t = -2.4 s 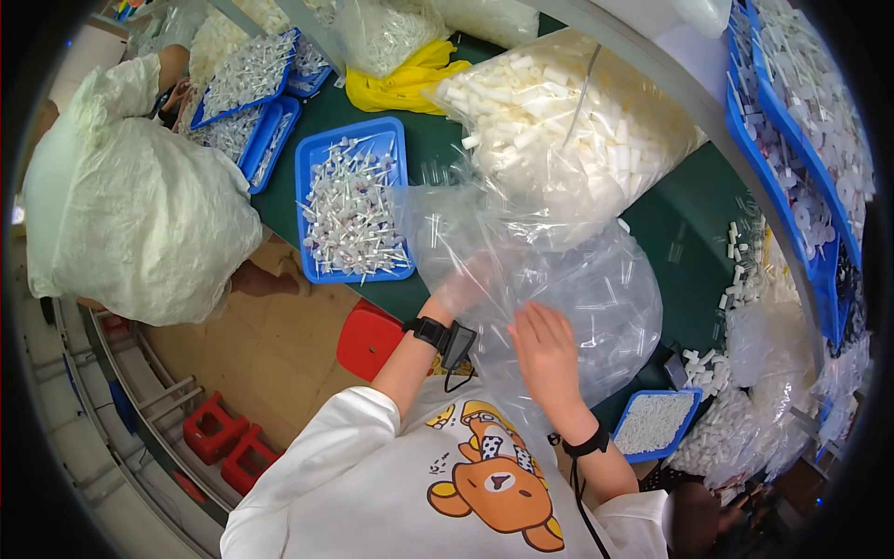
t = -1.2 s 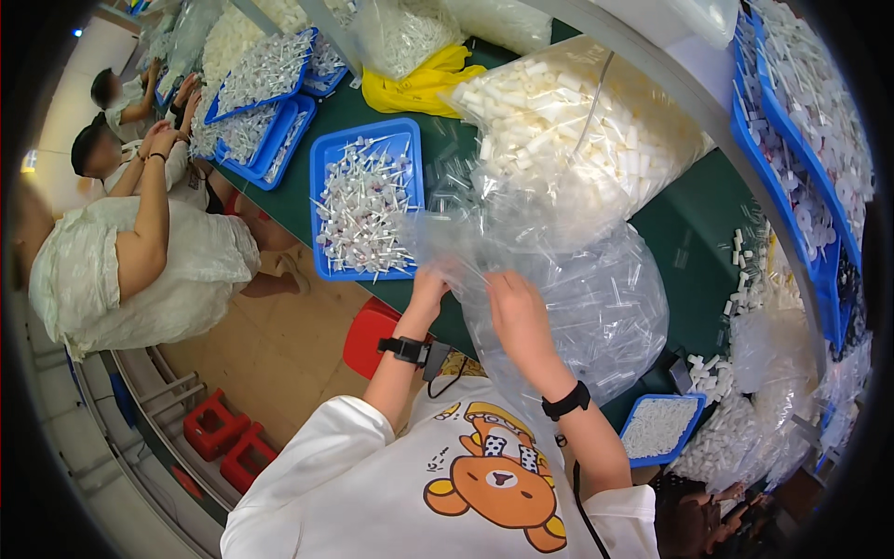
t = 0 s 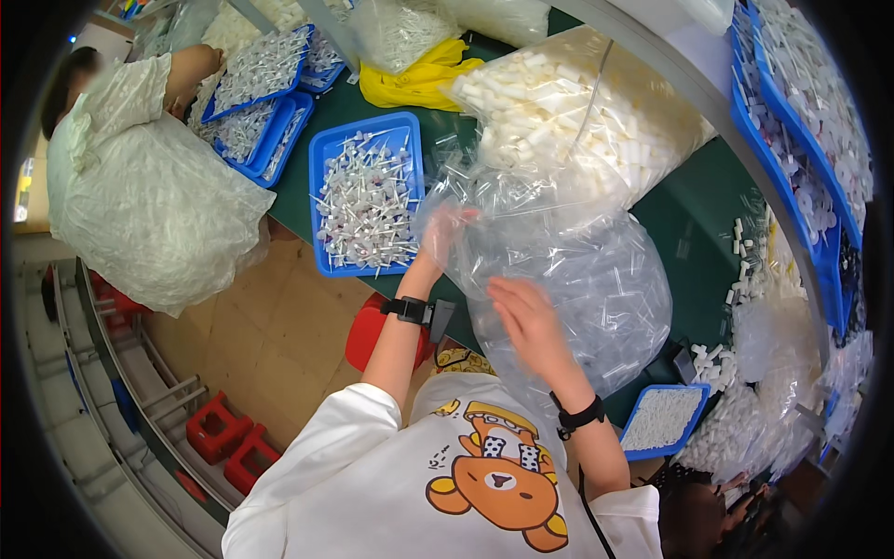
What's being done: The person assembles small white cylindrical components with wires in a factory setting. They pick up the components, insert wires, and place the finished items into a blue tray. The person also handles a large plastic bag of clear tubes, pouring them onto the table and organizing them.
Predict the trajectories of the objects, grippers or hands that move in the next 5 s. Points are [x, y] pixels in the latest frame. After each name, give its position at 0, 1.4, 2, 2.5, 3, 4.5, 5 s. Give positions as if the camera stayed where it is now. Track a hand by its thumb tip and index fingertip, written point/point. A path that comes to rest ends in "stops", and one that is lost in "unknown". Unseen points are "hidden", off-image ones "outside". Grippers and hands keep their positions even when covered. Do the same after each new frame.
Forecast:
left hand: [445, 204]/[467, 207] [465, 234]/[516, 250] [458, 233]/[512, 246] [456, 231]/[517, 242] [461, 234]/[508, 245] [472, 272]/[484, 272] [503, 284]/[515, 273]
right hand: [508, 306]/[504, 287] [625, 312]/[629, 320] [530, 286]/[538, 248] [525, 277]/[555, 238] [581, 266]/[600, 242] [640, 247]/[639, 258] [657, 243]/[648, 280]

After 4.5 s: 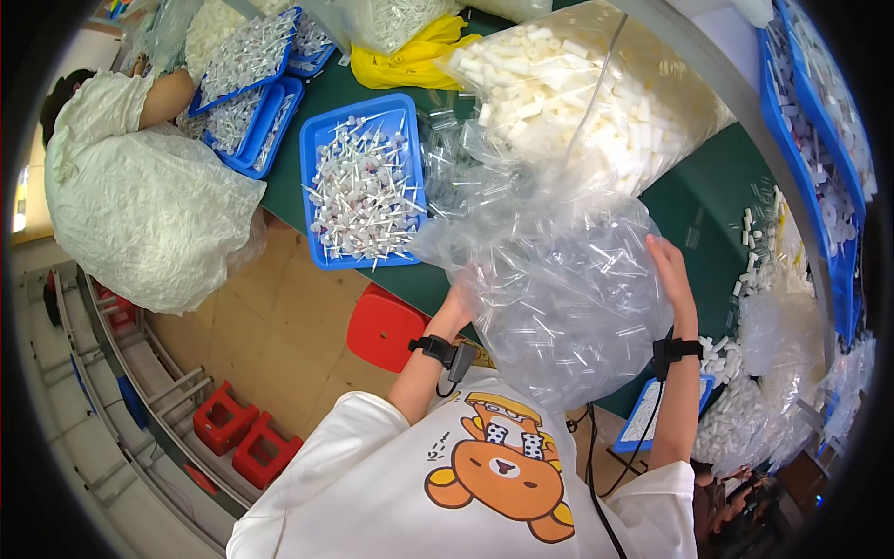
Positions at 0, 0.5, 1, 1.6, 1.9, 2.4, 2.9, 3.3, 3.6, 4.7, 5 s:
large clear plastic bag of tubes: [559, 291] [560, 282] [555, 276] [556, 275] [569, 278] [575, 280] [583, 282] [603, 295] [592, 284] stops
small white cylindrical cap: hidden hidden hidden hidden hidden hidden hidden hidden hidden [489, 246] [456, 278]
left hand: [474, 260]/[487, 260] [506, 275]/[519, 263] [512, 268]/[524, 263] [499, 258]/[510, 254] [487, 256]/[498, 253] [495, 268]/[500, 263] [496, 259]/[503, 251] [511, 240]/[521, 232] [513, 240]/[527, 227] [496, 228]/[506, 229] [439, 254]/[440, 263]
right hand: [650, 238]/[648, 249] [672, 240]/[659, 278] [671, 233]/[678, 238] [644, 207]/[640, 216] [700, 235]/[687, 240] [623, 227]/[645, 209] [605, 320]/[622, 324] [674, 364]/[681, 366] [589, 358]/[602, 354] [676, 392]/[674, 388] [658, 375]/[668, 384]

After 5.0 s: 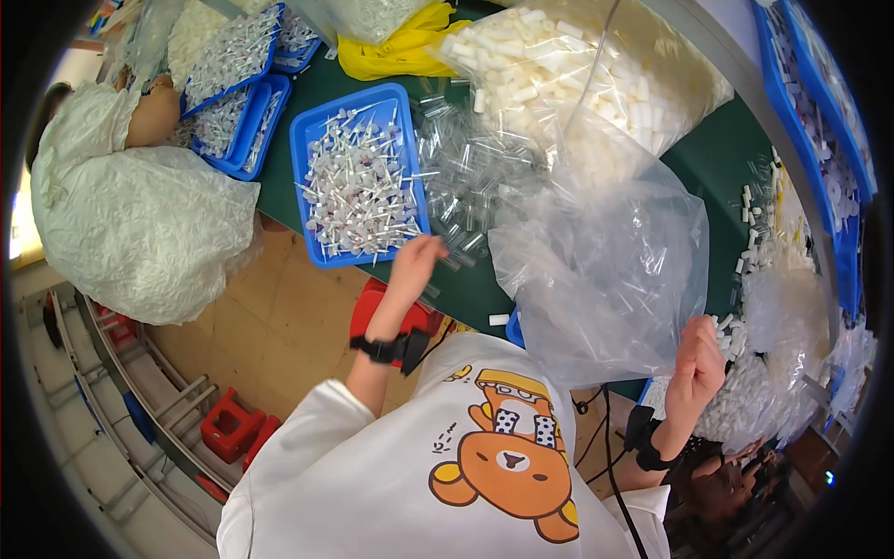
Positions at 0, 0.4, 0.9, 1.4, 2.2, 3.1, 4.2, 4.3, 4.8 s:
large clear plastic bag of tubes: [603, 273] [599, 275] [596, 277] [597, 276] [607, 289] [634, 294] [692, 288] [697, 293] [742, 324]
small white cylindrical cap: [458, 269] [422, 307] [425, 305] [422, 305] [417, 305] hidden hidden hidden hidden
left hand: [439, 245]/[441, 254] [415, 273]/[431, 278] [429, 279]/[431, 282] [435, 279]/[428, 282] [417, 284]/[411, 285] [542, 203]/[541, 208] [643, 314]/[634, 313] [659, 343]/[651, 337] [681, 371]/[685, 362]
right hand: [676, 356]/[684, 364] [668, 359]/[677, 363] [657, 356]/[671, 366] [651, 357]/[666, 365] [684, 357]/[686, 383] [722, 380]/[706, 401] [594, 335]/[621, 307] [582, 336]/[601, 309] [712, 335]/[697, 336]

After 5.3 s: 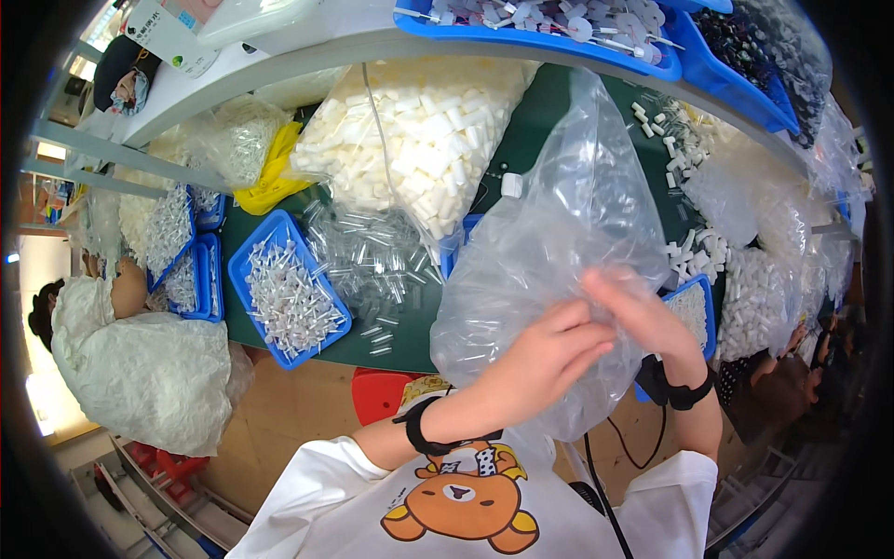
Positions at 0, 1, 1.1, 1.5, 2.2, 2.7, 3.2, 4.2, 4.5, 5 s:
large clear plastic bag of tubes: [552, 266] [663, 213] [661, 213] [671, 177] [661, 184] [668, 163] stops
small white cylindrical cap: hidden [444, 313] [445, 313] [459, 330] [464, 325] [432, 342] [392, 377] [335, 424] [344, 414] [357, 401]
left hand: [600, 352]/[612, 335] [467, 303]/[473, 293] [468, 304]/[475, 294] [477, 326]/[484, 317] [480, 321]/[485, 312] [450, 334]/[450, 324] [359, 362]/[360, 374] [337, 410]/[345, 408] [366, 406]/[367, 411] [366, 408]/[373, 407]
right hand: [595, 268]/[584, 292] [751, 204]/[753, 190] [751, 202]/[753, 188] [731, 170]/[736, 160] [743, 154]/[746, 163] [624, 203]/[617, 168] [652, 243]/[646, 230] [563, 496]/[557, 458] [472, 418]/[476, 404] [427, 396]/[429, 393]

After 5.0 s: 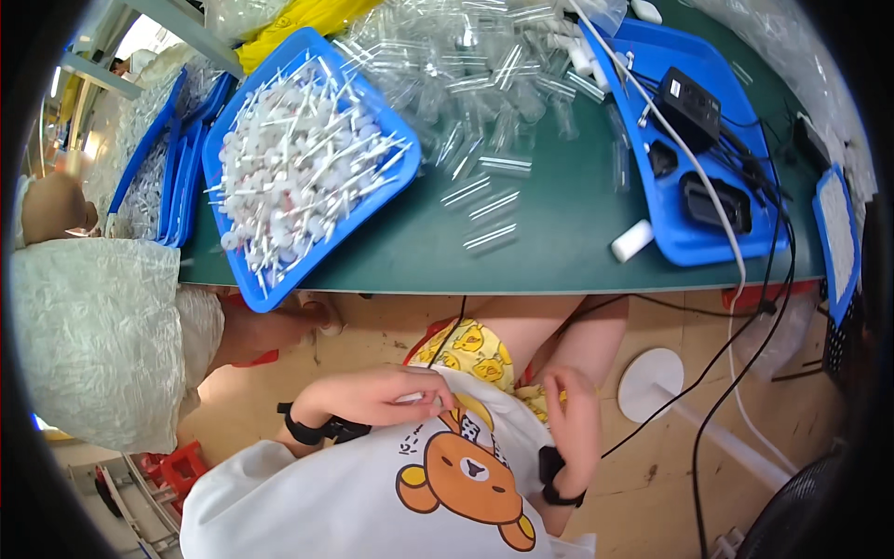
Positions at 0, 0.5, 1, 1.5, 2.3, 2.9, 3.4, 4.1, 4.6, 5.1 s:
small white cylindrical cap: [411, 398] hidden hidden hidden [188, 418] [242, 380] [350, 335] [321, 313] [297, 312] [283, 317]
left hand: [434, 413]/[448, 410] [417, 462]/[434, 455] [411, 453]/[427, 446] [400, 443]/[417, 435] [185, 416]/[192, 380] [271, 404]/[241, 330] [359, 345]/[378, 334] [305, 272]/[339, 272] [285, 279]/[302, 279] [272, 287]/[291, 291]
right hand: [553, 382]/[554, 377] [542, 331]/[542, 327] [522, 285]/[530, 261] [626, 257]/[631, 242] [754, 379]/[747, 369] [640, 334]/[646, 317] [465, 339]/[471, 316] [473, 241]/[448, 184] [473, 232]/[460, 175] [439, 207]/[407, 157]

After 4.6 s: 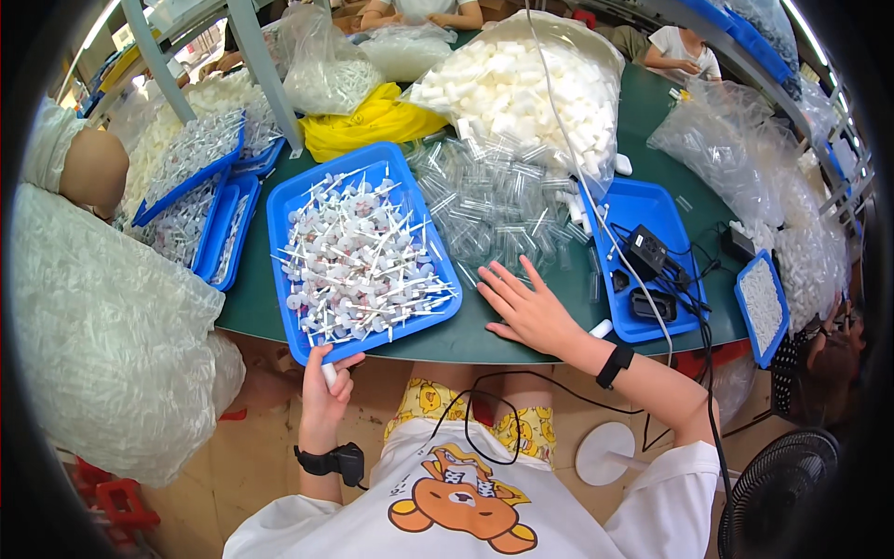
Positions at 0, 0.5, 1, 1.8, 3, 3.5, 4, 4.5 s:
blue tray of white wired components: [360, 254] [349, 256] [351, 254] [343, 258] [362, 258] stops
pile of clear tubes: [500, 205] [493, 200] [496, 194] [496, 181] stops
small white cylindrical cap: [331, 376] [313, 379] [315, 377] [306, 384] [427, 382] [390, 381] [316, 386] [289, 384]
left hand: [324, 346]/[337, 348] [305, 350]/[323, 357] [306, 350]/[325, 356] [295, 355]/[311, 359] [446, 359]/[459, 356] [392, 356]/[410, 353] [290, 354]/[315, 356] [271, 354]/[284, 360]
right hand: [489, 327]/[483, 286] [466, 308]/[450, 269] [441, 273]/[430, 240] [429, 227]/[416, 200] [481, 229]/[469, 224] [501, 352]/[505, 346] [444, 293]/[440, 283] [440, 272]/[453, 252]

